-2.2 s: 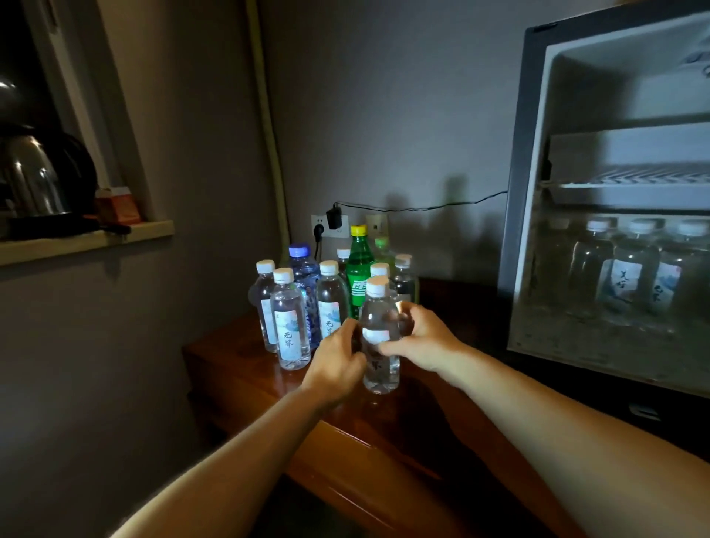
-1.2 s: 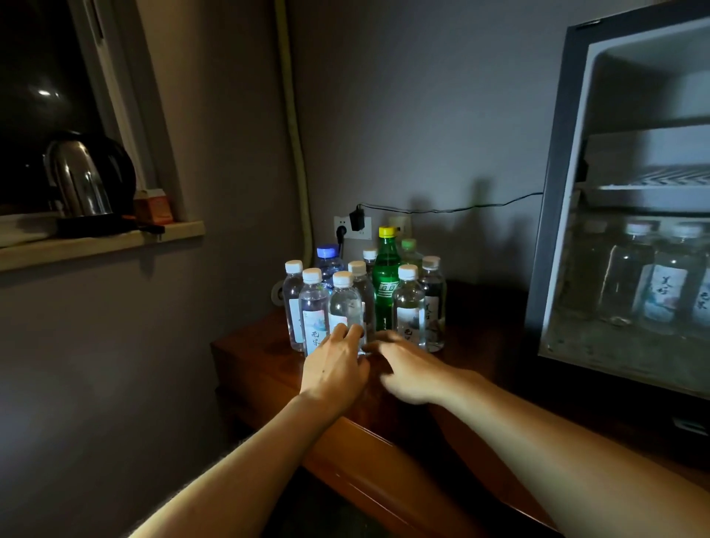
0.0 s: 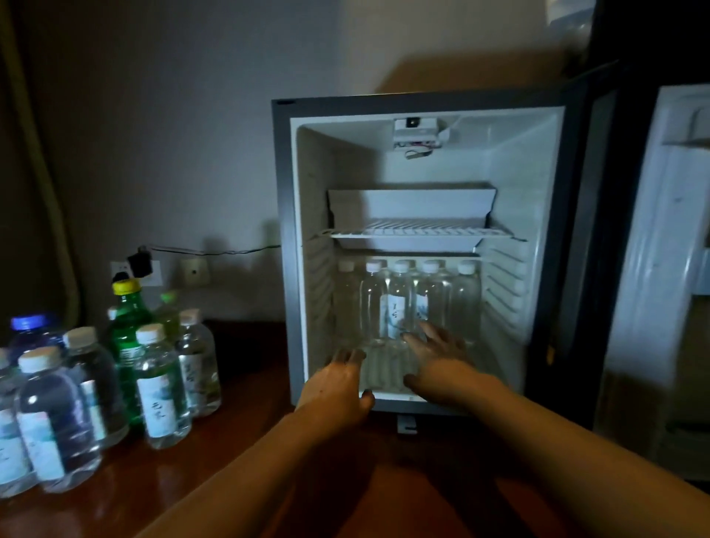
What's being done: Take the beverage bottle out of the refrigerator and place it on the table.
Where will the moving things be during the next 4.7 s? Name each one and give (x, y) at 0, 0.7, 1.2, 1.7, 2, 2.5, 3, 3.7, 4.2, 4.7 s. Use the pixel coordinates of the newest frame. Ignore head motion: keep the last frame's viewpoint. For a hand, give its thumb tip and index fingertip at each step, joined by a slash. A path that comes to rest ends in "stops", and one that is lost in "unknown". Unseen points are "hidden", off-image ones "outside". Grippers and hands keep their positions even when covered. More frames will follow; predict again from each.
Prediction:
clear water bottle with white cap: (398, 302) (402, 305) (405, 308) (388, 328) (386, 335) (390, 342) (352, 361) (238, 395) (212, 378) (210, 374)
clear water bottle with white cap: (429, 300) (428, 307) (427, 312) (430, 332) (427, 336) (433, 339) (395, 357) (306, 386) (282, 394) (269, 392)
left hand: (376, 386)/(369, 345) (408, 294)/(404, 252) (415, 277)/(411, 257) (403, 285)/(386, 271) (407, 303)/(386, 287) (407, 369)/(382, 335) (368, 390)/(340, 353) (259, 410)/(221, 384) (218, 399)/(194, 340) (228, 392)/(229, 363)
right hand: (400, 373)/(401, 326) (420, 295)/(426, 255) (422, 285)/(429, 280) (427, 288)/(436, 275) (408, 326)/(424, 296) (415, 338)/(433, 316) (377, 352)/(397, 327) (278, 392)/(302, 354) (255, 396)/(277, 356) (246, 398)/(265, 359)

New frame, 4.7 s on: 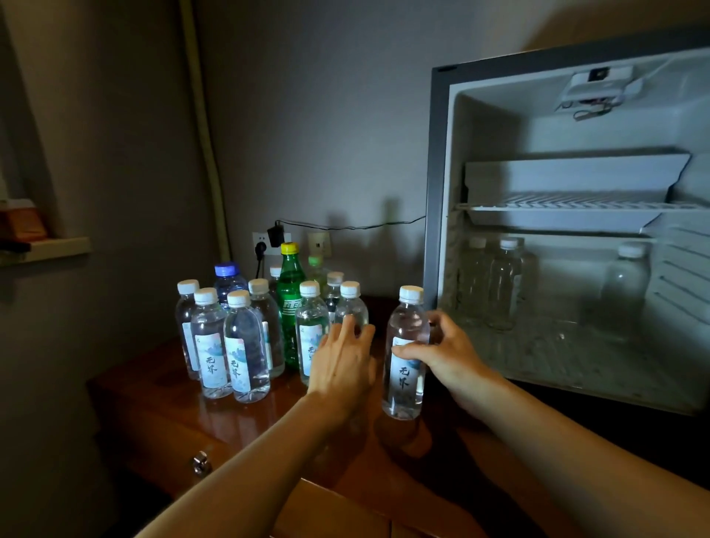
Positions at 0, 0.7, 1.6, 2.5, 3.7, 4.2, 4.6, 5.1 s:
clear water bottle with white cap: (406, 354) (294, 365) (281, 338) stops
clear water bottle with white cap: (505, 284) (505, 284) (505, 284) (505, 284) (505, 291) (488, 300) stops
clear water bottle with white cap: (475, 277) (475, 277) (475, 277) (475, 277) (475, 277) (490, 280) (503, 282) (526, 291)
left hand: (373, 348)/(372, 323) (296, 395)/(276, 367) (279, 389)/(282, 358) (469, 350)/(444, 304) (538, 319)/(498, 294) (515, 319)/(475, 297) (514, 319)/(474, 297) (518, 321)/(486, 303)
right hand: (394, 354)/(409, 322) (282, 370)/(303, 338) (305, 391)/(291, 376) (479, 351)/(484, 300) (537, 280)/(515, 294) (496, 272)/(480, 235) (497, 265)/(492, 237) (520, 256)/(533, 241)

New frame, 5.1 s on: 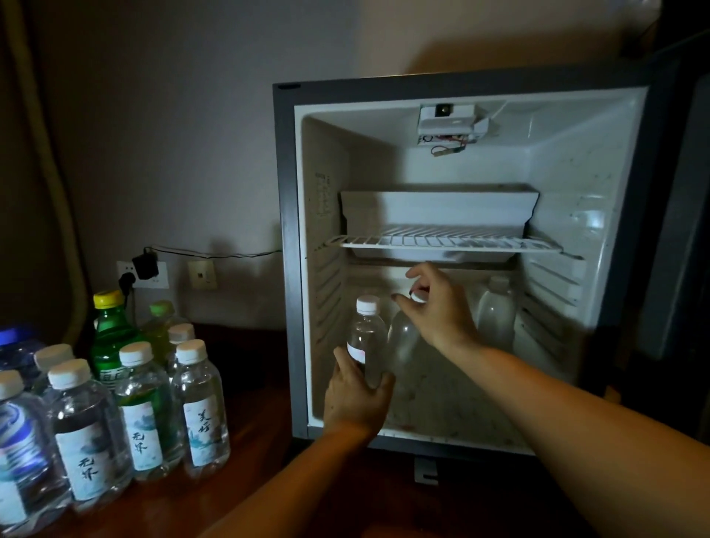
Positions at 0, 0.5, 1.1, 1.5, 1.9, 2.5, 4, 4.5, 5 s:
clear water bottle with white cap: (367, 349) (376, 353) (364, 372) (329, 410) (255, 451) (155, 457) (150, 425) stops
clear water bottle with white cap: (405, 333) (425, 354) (419, 364) (389, 389) (322, 427) (221, 468) (59, 487) (80, 466) (80, 465)
left hand: (395, 371)/(362, 351) (403, 385)/(358, 355) (398, 403)/(352, 365) (364, 440)/(323, 399) (290, 477)/(244, 439) (184, 478)/(115, 447) outside/(27, 517) (68, 508)/(52, 483) (154, 492)/(144, 488)
right hand: (395, 296)/(407, 280) (399, 341)/(419, 335) (401, 388)/(404, 360) (379, 409)/(374, 398) (304, 458)/(302, 410) (181, 509)/(202, 448) (57, 527)/(74, 507) (71, 516)/(64, 497) (161, 507)/(183, 483)

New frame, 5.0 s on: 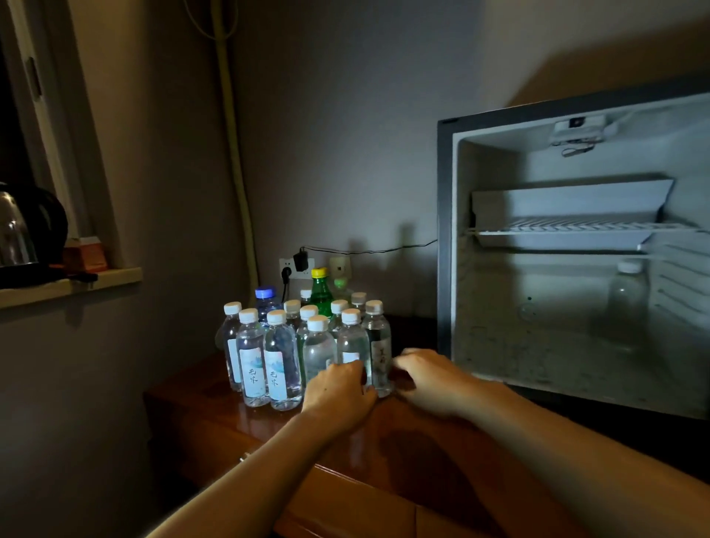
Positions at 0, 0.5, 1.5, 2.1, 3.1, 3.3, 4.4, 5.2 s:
clear water bottle with white cap: (319, 361) (319, 361) (319, 361) (319, 361) (319, 361) (319, 361) (285, 376) (289, 374)
clear water bottle with white cap: (626, 307) (626, 307) (629, 291) (561, 339) (401, 375) (369, 376) (323, 370) (323, 370)
left hand: (374, 380)/(364, 380) (487, 388)/(467, 344) (568, 342)/(547, 315) (584, 365)/(555, 327) (435, 388)/(393, 352) (393, 389)/(358, 366) (298, 381)/(275, 357) (290, 374)/(267, 348)
right hand: (385, 384)/(388, 380) (499, 383)/(493, 340) (603, 280)/(611, 258) (553, 283)/(564, 284) (367, 314)/(406, 320) (348, 314)/(381, 321) (276, 332)/(278, 321) (302, 328)/(280, 310)

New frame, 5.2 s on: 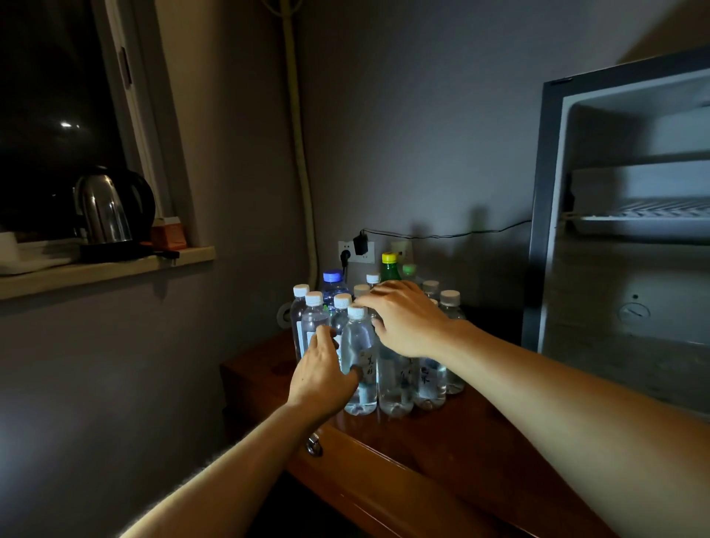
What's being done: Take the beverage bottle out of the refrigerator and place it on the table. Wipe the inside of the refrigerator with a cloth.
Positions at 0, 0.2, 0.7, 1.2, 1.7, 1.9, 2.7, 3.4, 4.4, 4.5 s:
dark blue cloth: hidden hidden hidden hidden hidden hidden (444, 283) (463, 215) (636, 295) (674, 297)
left hand: (363, 363)/(339, 335) (377, 341)/(362, 326) (466, 336)/(463, 308) (475, 290)/(461, 265) (462, 286)/(440, 275) (462, 287)/(440, 276) (457, 281)/(435, 282) (446, 240)/(446, 220) (640, 270)/(605, 251) (670, 294)/(633, 259)
right hand: (376, 316)/(354, 296) (408, 312)/(386, 284) (511, 347)/(497, 302) (506, 346)/(473, 315) (456, 331)/(439, 304) (448, 339)/(438, 310) (455, 278)/(461, 268) (495, 147)/(497, 135) (641, 278)/(638, 236) (682, 274)/(682, 243)

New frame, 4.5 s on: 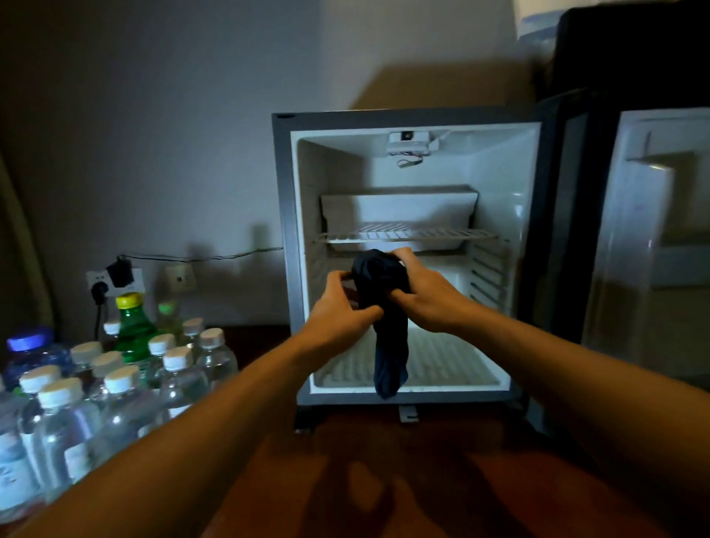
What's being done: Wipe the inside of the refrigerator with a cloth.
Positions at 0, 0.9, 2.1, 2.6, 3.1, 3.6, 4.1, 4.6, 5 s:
dark blue cloth: (385, 308) (455, 356) (454, 360) (444, 344) (448, 361) (439, 372) (424, 349) (432, 371) (415, 351)
left hand: (381, 307)/(358, 280) (472, 390)/(466, 361) (376, 268)/(400, 234) stops
right hand: (387, 289)/(386, 264) (461, 390)/(446, 341) (468, 363)/(440, 342) (444, 343)/(430, 330) (451, 352)/(428, 340) (440, 364)/(420, 350) (429, 342)/(414, 323) (433, 356)/(413, 344) (419, 339)/(403, 326)

